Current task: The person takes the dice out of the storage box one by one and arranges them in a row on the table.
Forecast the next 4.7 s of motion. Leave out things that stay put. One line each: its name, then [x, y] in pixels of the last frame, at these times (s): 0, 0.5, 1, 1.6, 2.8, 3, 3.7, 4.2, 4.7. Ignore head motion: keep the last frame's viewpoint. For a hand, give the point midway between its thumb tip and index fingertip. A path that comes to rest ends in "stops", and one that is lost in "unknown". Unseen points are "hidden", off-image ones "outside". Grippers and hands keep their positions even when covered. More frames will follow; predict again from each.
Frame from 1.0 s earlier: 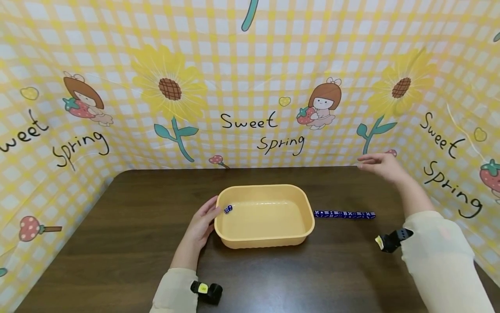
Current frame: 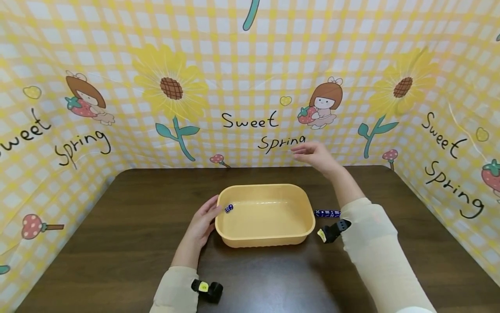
blue die with white pips: [231, 207] [231, 207] [231, 207] [231, 207] [231, 209] [232, 209] [233, 207] [238, 192] [245, 175]
right hand: [283, 153] [254, 169] [233, 189] [228, 205] [224, 209] [224, 211] [226, 208] [230, 192] [237, 176]

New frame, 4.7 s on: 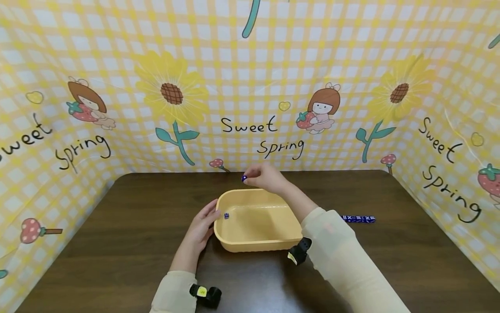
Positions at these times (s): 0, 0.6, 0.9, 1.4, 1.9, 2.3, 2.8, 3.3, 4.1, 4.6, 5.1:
blue die with white pips: [244, 178] [267, 167] [283, 171] [309, 181] [342, 192] [364, 204] [380, 213] [381, 218] [376, 218] stops
right hand: [236, 180] [259, 169] [274, 173] [299, 183] [332, 193] [354, 203] [368, 213] [371, 218] [366, 217] [367, 215] [364, 195]

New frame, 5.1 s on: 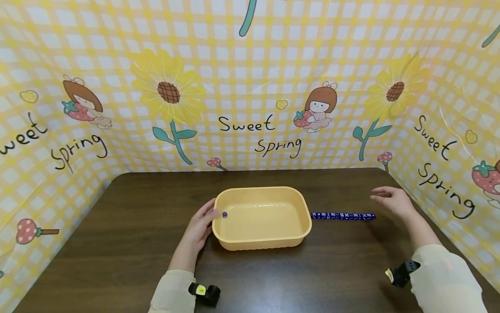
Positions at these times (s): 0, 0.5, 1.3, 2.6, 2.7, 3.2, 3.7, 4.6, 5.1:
right hand: [361, 193] [350, 175] [310, 155] [229, 190] [226, 194] [220, 208] [219, 213] stops

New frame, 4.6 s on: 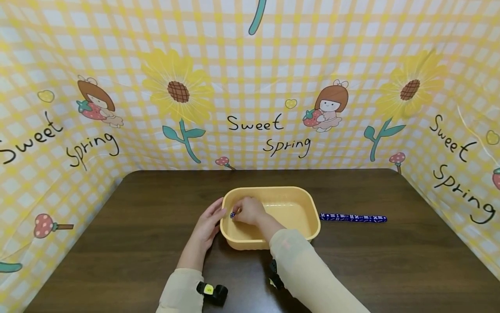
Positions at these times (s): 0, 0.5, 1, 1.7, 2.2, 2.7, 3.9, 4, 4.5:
blue die with white pips: [233, 214] [233, 214] [234, 211] [248, 197] [257, 183] [281, 183] [364, 203] [370, 204] [389, 210]
right hand: [225, 216] [226, 214] [227, 212] [239, 196] [249, 185] [273, 186] [353, 204] [360, 205] [378, 211]

